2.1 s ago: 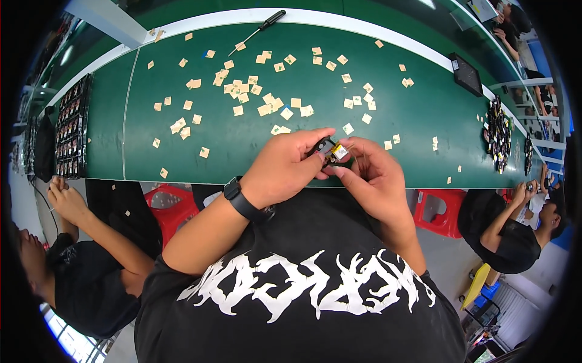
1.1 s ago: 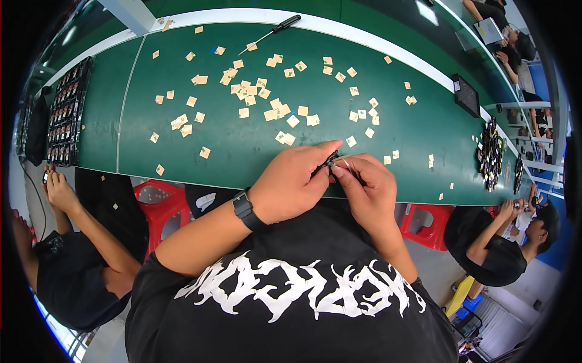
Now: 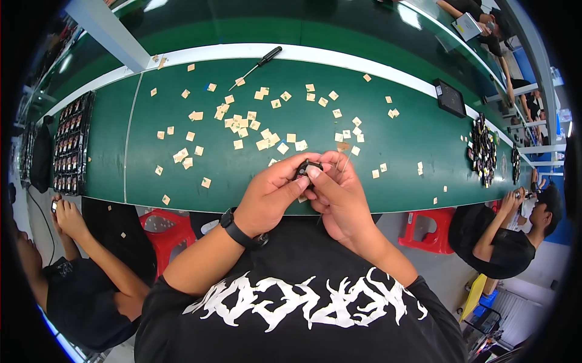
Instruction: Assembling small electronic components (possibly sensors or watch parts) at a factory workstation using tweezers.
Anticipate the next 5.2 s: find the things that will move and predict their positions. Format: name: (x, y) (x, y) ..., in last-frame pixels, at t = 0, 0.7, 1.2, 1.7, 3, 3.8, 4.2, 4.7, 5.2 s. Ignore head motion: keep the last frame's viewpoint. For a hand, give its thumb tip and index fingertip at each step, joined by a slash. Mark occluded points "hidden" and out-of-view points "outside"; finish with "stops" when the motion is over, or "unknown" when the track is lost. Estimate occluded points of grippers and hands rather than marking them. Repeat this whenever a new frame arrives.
black watch case with battery: (309, 172) (297, 170) (294, 160) (283, 164) (105, 152) stops
black watch case with battery: hidden hidden hidden hidden (311, 167) (298, 162) (295, 161) (300, 165) (298, 165)
metal tweezers: (338, 162) hidden hidden hidden hidden (314, 168) (307, 174) (315, 172) (314, 172)
left hand: (306, 180)/(318, 157) (295, 168)/(306, 148) (297, 159)/(305, 146) (285, 169)/(286, 141) (310, 172)/(319, 155) (297, 171)/(301, 153) (296, 168)/(298, 147) (298, 176)/(293, 163) (298, 172)/(295, 163)
right hand: (312, 169)/(322, 164) (328, 162)/(326, 162) (461, 161)/(470, 160) (468, 149)/(474, 145) (330, 193)/(332, 177) (309, 175)/(301, 182) (310, 178)/(301, 185) (312, 175)/(306, 184) (315, 177)/(310, 183)

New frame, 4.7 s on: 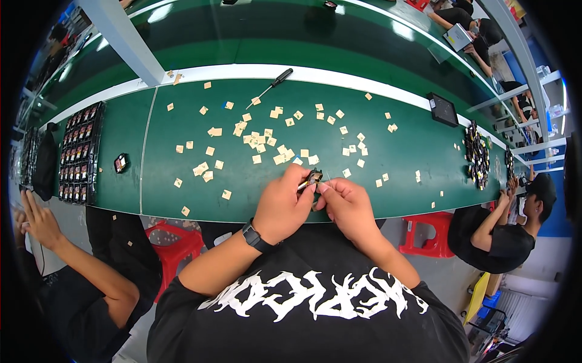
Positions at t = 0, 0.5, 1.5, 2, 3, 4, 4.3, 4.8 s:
left hand: (311, 188)/(306, 176) (311, 184)/(308, 177) (308, 186)/(312, 172) (309, 183)/(311, 171) (301, 182)/(310, 183) (306, 181)/(314, 172) (302, 180)/(311, 171) (301, 178)/(310, 181)
right hand: (323, 187)/(317, 195) (325, 189)/(321, 194) (326, 193)/(328, 193) (336, 183)/(338, 181) (325, 192)/(329, 193) (323, 191)/(323, 195) stops

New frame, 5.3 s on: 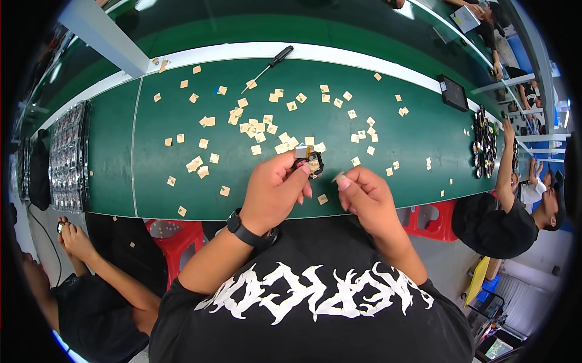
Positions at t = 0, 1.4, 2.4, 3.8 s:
metal tweezers: (338, 177) (334, 174) (322, 159) (352, 160)
left hand: (305, 167)/(315, 164) (307, 174)/(315, 165) (312, 173)/(319, 169) (312, 178)/(322, 162)
right hand: (341, 179)/(341, 193) (325, 181)/(324, 184) (317, 165)/(317, 152) (320, 168)/(334, 160)

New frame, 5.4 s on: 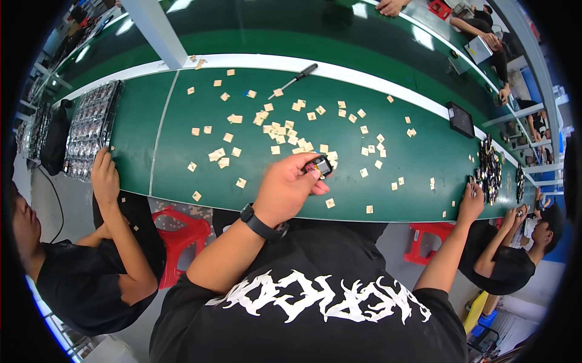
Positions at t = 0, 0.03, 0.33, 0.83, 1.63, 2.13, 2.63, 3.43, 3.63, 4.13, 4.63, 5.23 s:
black watch case with battery: (318, 167) (318, 167) (271, 163) (141, 145) hidden hidden hidden hidden hidden hidden hidden hidden
black watch case with battery: (472, 183) (472, 183) (467, 184) (371, 178) (329, 172) (344, 184) (345, 181) (346, 188) (345, 187) (336, 189) stops
metal tweezers: hidden hidden hidden hidden (342, 187) (332, 187) (335, 185) (327, 191) (329, 190) (345, 206) (346, 201) (351, 185)
left hand: (317, 172)/(324, 157) (317, 171)/(323, 157) (272, 160)/(273, 141) (142, 138)/(135, 135) (313, 180)/(310, 159) (322, 195)/(323, 177) (313, 191)/(320, 174) (310, 196)/(323, 177) (307, 194)/(322, 175) (311, 199)/(319, 185) (316, 198)/(325, 186) (315, 204)/(323, 190)
right hand: (470, 186)/(474, 184) (470, 186)/(474, 184) (464, 190)/(466, 188) (377, 188)/(383, 182) (350, 193)/(345, 189) (340, 196)/(341, 195) (339, 191)/(336, 190) (338, 205)/(336, 199) (335, 203)/(333, 192) (332, 207)/(335, 195) (333, 200)/(333, 195) (325, 195)/(337, 195)

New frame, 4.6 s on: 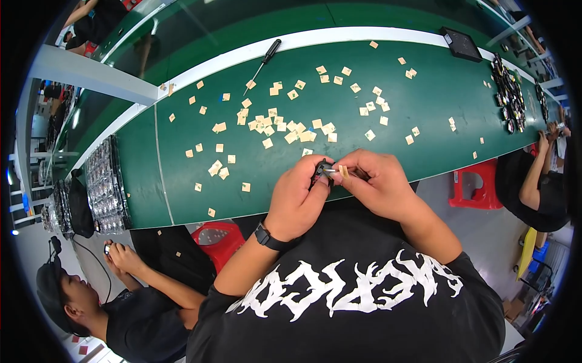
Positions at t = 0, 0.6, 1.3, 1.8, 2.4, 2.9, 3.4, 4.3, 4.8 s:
black watch case with battery: (322, 172) (329, 172) (325, 166) (250, 151) (202, 174) (159, 197) hidden hidden hidden
black watch case with battery: hidden hidden hidden hidden (469, 100) (360, 134) (353, 140) (356, 146) (350, 144)
metal tweezers: (355, 173) (357, 153) (406, 138) hidden hidden (394, 147) (388, 149) (375, 148) (375, 139)
left hand: (323, 179)/(329, 163) (324, 186)/(329, 168) (309, 175)/(311, 158) (233, 159)/(226, 148) (147, 176)/(133, 179) (364, 140)/(364, 127) (356, 147)/(355, 132) (357, 150)/(363, 135) (350, 149)/(355, 133)
right hand: (340, 177)/(339, 171) (332, 172)/(345, 168) (411, 142)/(404, 145) (497, 113)/(504, 110) (471, 119)/(475, 111) (400, 161)/(399, 145) (395, 156)/(395, 152) (380, 151)/(380, 146) (371, 148)/(367, 140)

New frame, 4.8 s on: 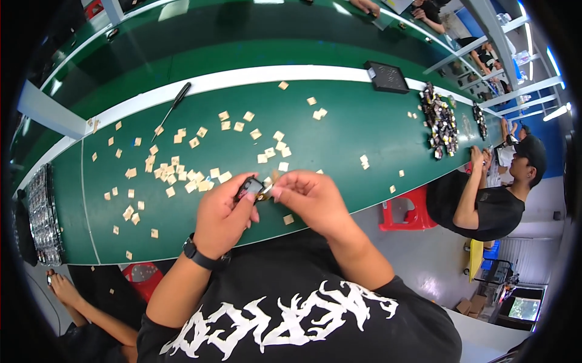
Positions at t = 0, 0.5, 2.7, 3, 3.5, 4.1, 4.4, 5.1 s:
black watch case with battery: (252, 190) (257, 189) (229, 196) (232, 213) (206, 211) (79, 219) (76, 220) hidden
metal tweezers: (277, 184) (291, 189) (296, 170) (301, 173) hidden hidden hidden hidden
left hand: (251, 195)/(257, 178) (255, 193)/(261, 181) (228, 203)/(233, 177) (224, 224)/(231, 195) (202, 226)/(204, 191) (80, 223)/(76, 219) (79, 216)/(70, 217) (248, 218)/(252, 194)
right hand: (272, 193)/(270, 185) (272, 191)/(273, 191) (294, 176)/(290, 180) (297, 178)/(294, 182) (409, 152)/(416, 147) (432, 155)/(440, 150) (435, 154)/(439, 149) (396, 171)/(397, 159)

